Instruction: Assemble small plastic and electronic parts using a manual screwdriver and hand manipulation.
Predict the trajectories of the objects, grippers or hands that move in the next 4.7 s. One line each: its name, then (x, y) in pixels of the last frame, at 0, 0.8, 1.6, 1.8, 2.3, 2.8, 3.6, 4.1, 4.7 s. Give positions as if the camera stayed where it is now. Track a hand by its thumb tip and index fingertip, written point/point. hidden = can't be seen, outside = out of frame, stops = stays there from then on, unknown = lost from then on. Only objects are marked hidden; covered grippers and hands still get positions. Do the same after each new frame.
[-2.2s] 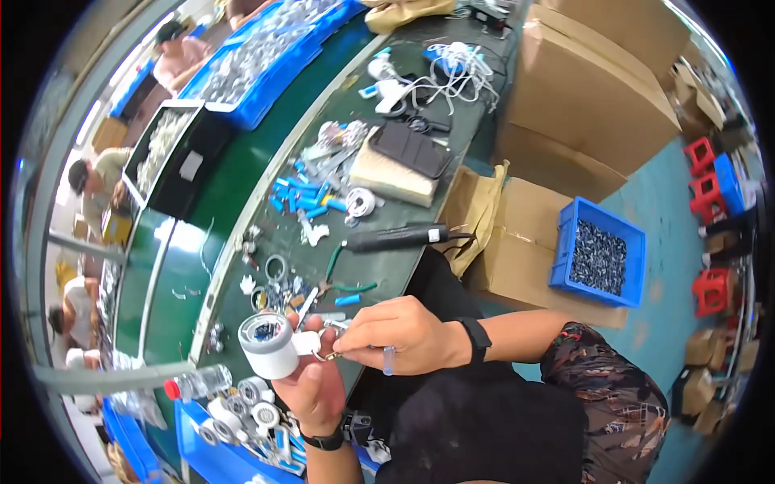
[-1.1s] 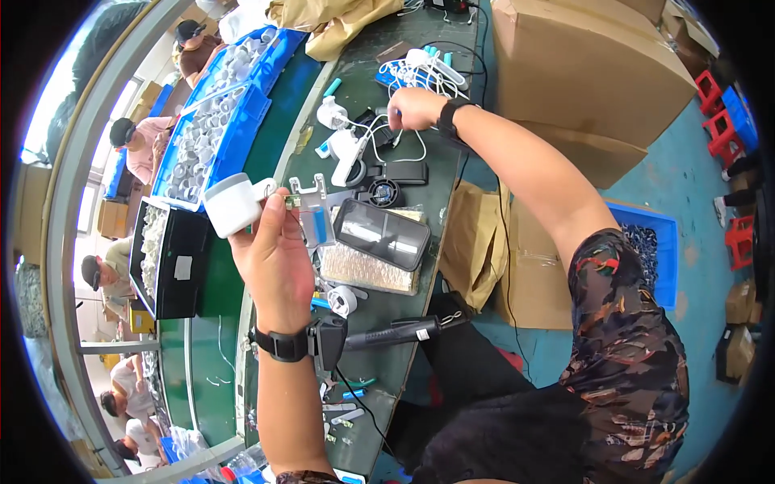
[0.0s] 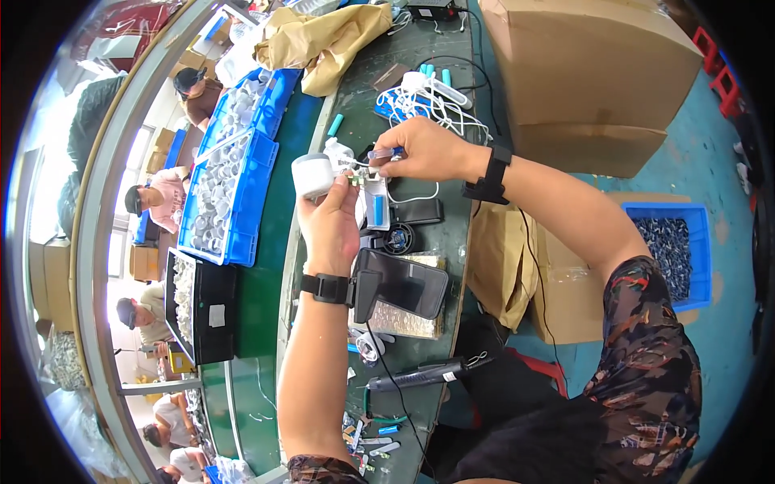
white mini fan head with wired circuit board: (314, 175) (312, 178) (311, 186) (312, 187) (312, 183) (313, 183) (351, 182) (350, 176) (345, 187)
white handle shell with blue battery: (377, 203) (377, 198) (377, 201) (378, 202) (380, 203) (383, 203) (399, 203) stops
small screwdriver with translucent blue handle: (386, 155) (382, 166) (383, 164) (383, 165) (381, 172) (375, 170) (382, 159) (387, 160) (387, 164)
white charging cable: (400, 200) (400, 200) (403, 201) (404, 201) (405, 201) (357, 165) hidden hidden hidden
left hand: (346, 178)/(325, 164) (347, 172)/(307, 173) (339, 176)/(316, 174) (339, 178)/(318, 176) (343, 176)/(314, 176) (321, 186)/(322, 171) (368, 205)/(335, 160) (368, 199)/(341, 161) (363, 212)/(332, 168)
right hand: (383, 175)/(375, 165) (381, 177)/(378, 168) (380, 178)/(377, 168) (380, 178)/(377, 168) (376, 180)/(371, 170) (373, 193)/(360, 160) (373, 182)/(356, 153) (377, 181)/(357, 149) (383, 186)/(357, 147)

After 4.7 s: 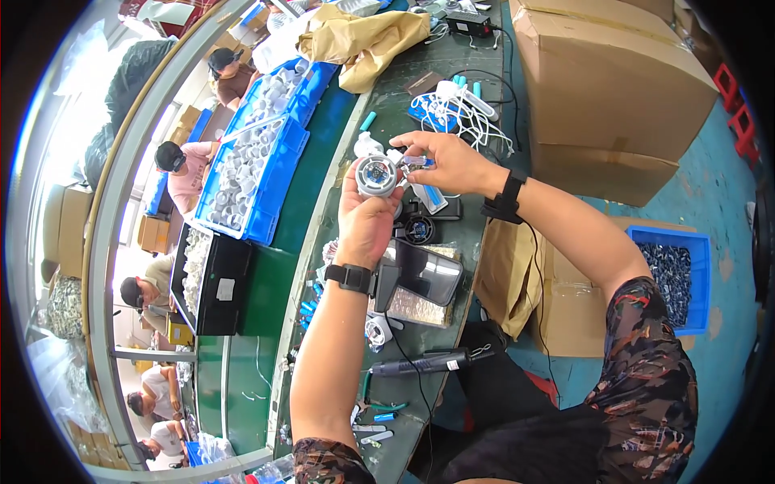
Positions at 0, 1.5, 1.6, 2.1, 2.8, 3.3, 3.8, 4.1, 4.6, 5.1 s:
white mini fan head with wired circuit board: (377, 177) (363, 181) (362, 183) (363, 190) (367, 192) (368, 191) (366, 194) (365, 198) stops
small screwdriver with translucent blue handle: (418, 161) (428, 162) (428, 163) (421, 173) (424, 173) (425, 168) (423, 173) (422, 168) (424, 166) (420, 180)
left hand: (390, 201)/(366, 158) (378, 203)/(360, 169) (375, 202)/(359, 170) (360, 189)/(357, 174) (369, 196)/(355, 173) (355, 197)/(355, 172) (360, 199)/(353, 175) (359, 199)/(357, 179) (358, 192)/(364, 185) (349, 193)/(364, 186)
right hand: (412, 180)/(392, 142) (413, 173)/(412, 170) (412, 174)/(411, 170) (410, 181)/(412, 172) (412, 181)/(410, 167) (413, 182)/(414, 167) (418, 186)/(410, 171) (417, 184)/(413, 164) (415, 179)/(418, 159) (420, 182)/(416, 172)

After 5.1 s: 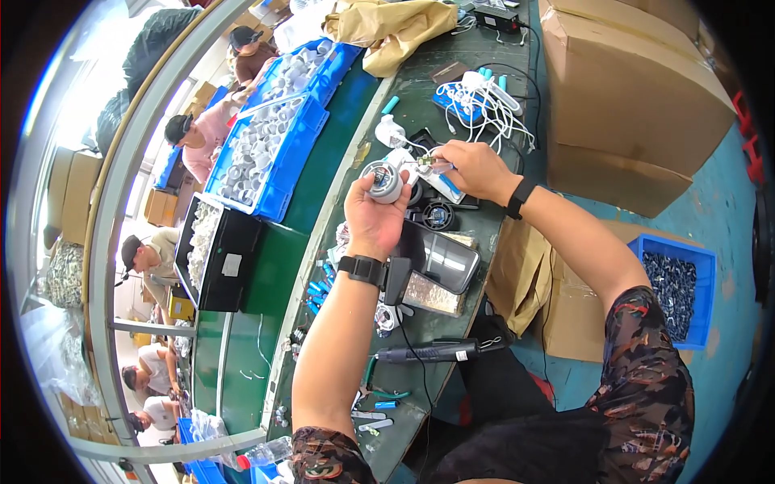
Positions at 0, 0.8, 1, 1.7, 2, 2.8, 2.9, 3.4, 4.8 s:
white mini fan head with wired circuit board: (383, 181) (381, 184) (384, 185) (388, 190) (396, 195) (408, 200) (404, 198) (335, 262) (371, 471)
white handle shell with blue battery: (444, 184) (443, 186) (448, 182) (447, 185) (446, 185) (455, 195) (448, 195) (385, 222) (361, 471)
small screwdriver with translucent blue handle: (441, 167) (443, 160) (446, 164) (456, 166) (452, 163) (452, 175) (457, 174) (465, 140) (373, 450)
white charging cable: (417, 146) (415, 148) (418, 149) (417, 149) (418, 150) (434, 156) (433, 156) (432, 161) (355, 332)
left hand: (369, 174)/(384, 168) (365, 176)/(381, 170) (368, 177)/(382, 171) (377, 182)/(387, 175) (386, 177)/(387, 171) (429, 178)/(423, 177) (411, 183)/(403, 182) (340, 226)/(351, 221) (367, 460)/(366, 454)
right hand: (440, 169)/(437, 158) (440, 162)/(443, 155) (444, 164)/(441, 154) (445, 164)/(440, 156) (446, 163)/(441, 154) (450, 176)/(448, 166) (452, 168)/(448, 160) (452, 153)/(445, 122) (371, 459)/(370, 453)

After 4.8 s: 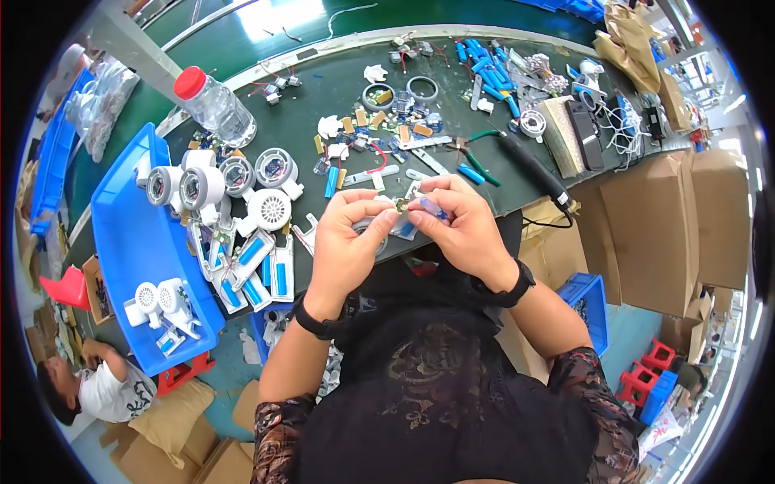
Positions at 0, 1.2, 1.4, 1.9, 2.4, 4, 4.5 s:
white mini fan head with wired circuit board: (375, 240) (391, 230) (389, 231) (386, 232) (389, 235) (397, 231) (385, 234)
white handle shell with blue battery: (408, 224) (417, 179) (417, 179) (417, 179) hidden hidden hidden
small screwdriver with translucent blue handle: (431, 208) (419, 213) (418, 214) (414, 225) (418, 220) (436, 207) (419, 213)
left hand: (392, 218)/(391, 210) (395, 202)/(397, 190) (394, 204)/(396, 190) (390, 209)/(394, 197) (390, 201)/(392, 193) (403, 196)/(404, 188) (387, 196)/(390, 189)
right hand: (412, 218)/(412, 211) (417, 206)/(418, 196) (412, 212)/(414, 200) (406, 221)/(413, 209) (406, 210)/(412, 201) (412, 201)/(415, 197) (403, 204)/(406, 199)

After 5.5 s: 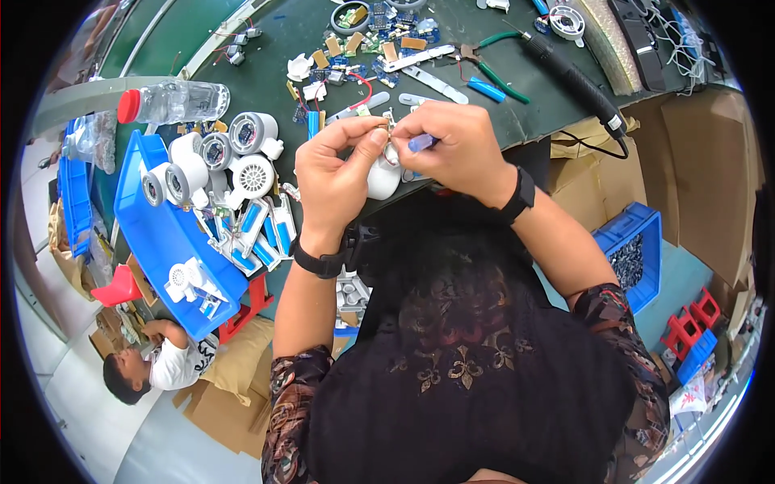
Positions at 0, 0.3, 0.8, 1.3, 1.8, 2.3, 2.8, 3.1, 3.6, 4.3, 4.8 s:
white mini fan head with wired circuit board: (383, 178) (376, 176) (374, 172) (375, 172) (377, 174) (383, 174) (385, 173) (390, 172) (377, 166) (390, 168) (358, 192)
white handle shell with blue battery: (409, 169) (423, 132) (421, 142) stops
small screwdriver with translucent blue handle: (421, 143) (447, 115) (481, 66) (430, 106) (394, 124) (394, 131) (387, 132) (382, 132) (422, 110) (465, 171) (463, 169)
left hand: (378, 135)/(379, 122) (363, 134)/(362, 119) (349, 139)/(348, 128) (350, 138)/(353, 123) (359, 142)/(361, 127) (371, 147)/(370, 133) (376, 148)/(374, 136) (378, 148)/(372, 138) (405, 152)/(360, 108) (416, 188)/(374, 145) (378, 181)/(334, 203)
right hand: (399, 139)/(403, 135) (422, 120)/(425, 110) (460, 79)/(471, 66) (413, 121)/(412, 112) (388, 138)/(389, 125) (398, 140)/(399, 128) (395, 138)/(400, 129) (399, 138)/(400, 127) (404, 139)/(404, 125) (435, 182)/(438, 174) (428, 204)/(421, 199)

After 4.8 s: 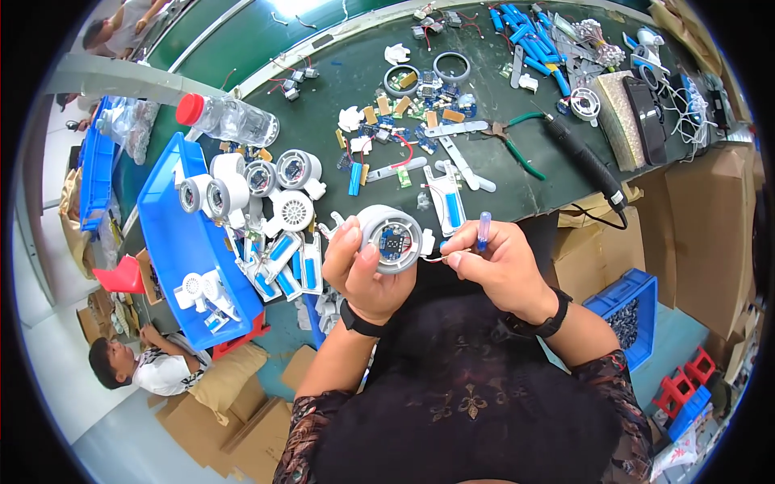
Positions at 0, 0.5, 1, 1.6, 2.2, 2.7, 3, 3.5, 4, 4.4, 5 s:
white mini fan head with wired circuit board: (391, 240) (383, 236) (380, 236) (379, 239) (375, 236) (371, 232) (371, 228) (371, 229) (369, 224) (376, 230) (425, 221)
small screwdriver with translucent blue handle: (483, 231) (472, 230) (467, 232) (470, 238) (463, 238) (462, 235) (462, 233) (467, 235) (465, 231) (462, 237) (518, 217)
left hand: (408, 232)/(375, 245) (401, 228)/(361, 238) (401, 233)/(355, 239) (399, 236)/(352, 239) (400, 236)/(348, 233) (400, 235)/(342, 227) (399, 236)/(344, 220) (399, 236)/(345, 220) (397, 233)/(341, 216) (399, 237)/(347, 222) (443, 243)/(409, 204)
right hand: (450, 258)/(444, 254) (443, 255)/(438, 251) (442, 259)/(435, 255) (441, 267)/(433, 263) (439, 262)/(433, 259) (441, 259)/(433, 256) (441, 261)/(433, 253) (437, 263)/(430, 258) (439, 258)/(429, 253) (439, 265)/(431, 257) (483, 230)/(474, 223)

